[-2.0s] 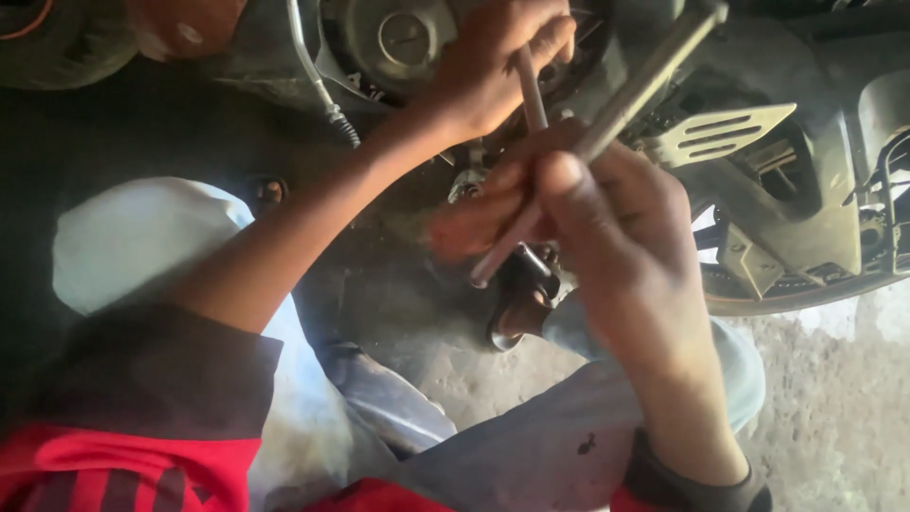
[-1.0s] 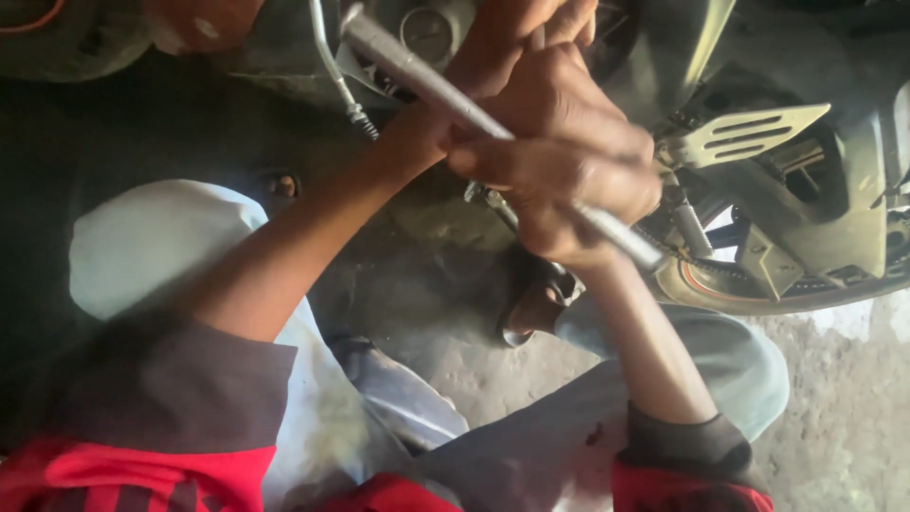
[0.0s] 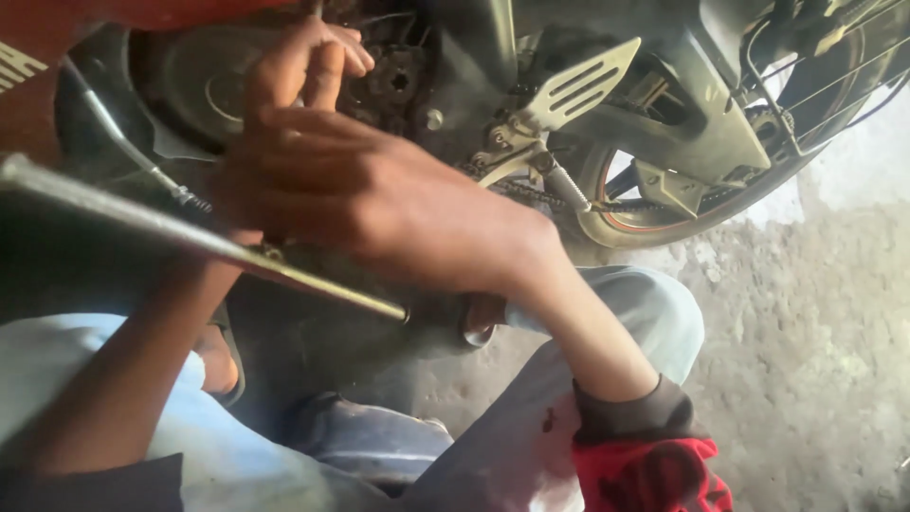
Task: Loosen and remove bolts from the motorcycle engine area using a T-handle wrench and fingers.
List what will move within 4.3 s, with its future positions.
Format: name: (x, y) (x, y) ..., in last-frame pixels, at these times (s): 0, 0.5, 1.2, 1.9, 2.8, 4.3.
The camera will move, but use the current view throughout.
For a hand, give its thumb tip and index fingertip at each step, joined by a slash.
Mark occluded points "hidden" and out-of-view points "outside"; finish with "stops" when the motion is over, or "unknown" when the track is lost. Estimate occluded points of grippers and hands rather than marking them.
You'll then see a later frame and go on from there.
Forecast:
steel T-handle wrench: (239, 253) (316, 231) (332, 245) (336, 232) (340, 202) (304, 259)
left hand: (345, 50)/(345, 69) (359, 79)/(347, 68) (361, 110)/(357, 69) (379, 116)/(361, 81) (365, 106)/(356, 66) (334, 165)/(263, 112)
right hand: (288, 242)/(240, 204) (300, 232)/(280, 192) (323, 214)/(295, 194) (339, 209)/(291, 189) (318, 170)/(298, 158) (248, 318)/(247, 278)

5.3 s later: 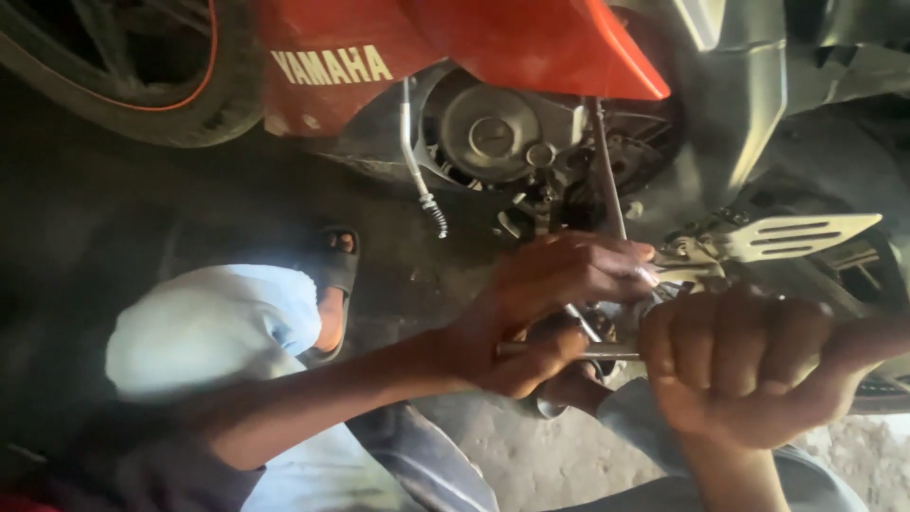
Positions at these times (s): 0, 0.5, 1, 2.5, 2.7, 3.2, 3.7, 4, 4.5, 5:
steel T-handle wrench: (623, 346) (596, 315) (617, 344) (626, 324) (602, 338) (607, 351) (613, 337) (615, 348) (500, 378) (462, 436)
left hand: (593, 335)/(640, 286) (551, 244)/(584, 289) (582, 286)/(616, 305) (650, 237)/(652, 202) (616, 265)/(638, 249) (649, 244)/(646, 253) (666, 247)/(754, 218) (705, 279)/(762, 207) (553, 239)/(545, 253) (509, 291)/(502, 295)
right hand: outside/(771, 386) (809, 336)/(692, 387) (838, 336)/(727, 403) (553, 330)/(585, 308) (521, 376)/(559, 331) (522, 377)/(535, 343) (549, 352)/(538, 325) (557, 364)/(550, 341) (428, 434)/(469, 434) (429, 477)/(463, 475)

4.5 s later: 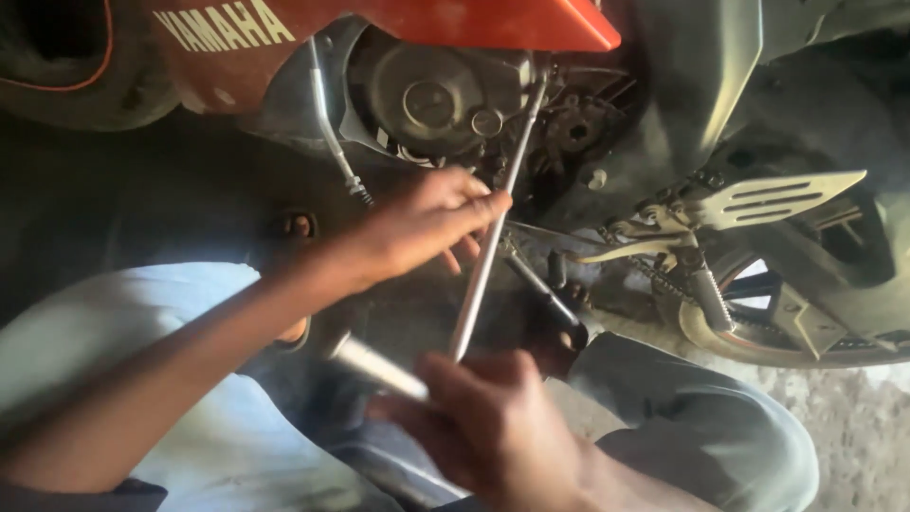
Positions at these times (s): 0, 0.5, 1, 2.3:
steel T-handle wrench: (455, 358) (433, 419) (440, 403) (464, 372)
left hand: (508, 205)/(504, 221) (478, 266)/(472, 271) (485, 244)/(475, 259) (490, 196)/(496, 223)
right hand: (373, 425)/(420, 421) (395, 465)/(431, 459) (411, 451)/(439, 438) (418, 423)/(454, 412)

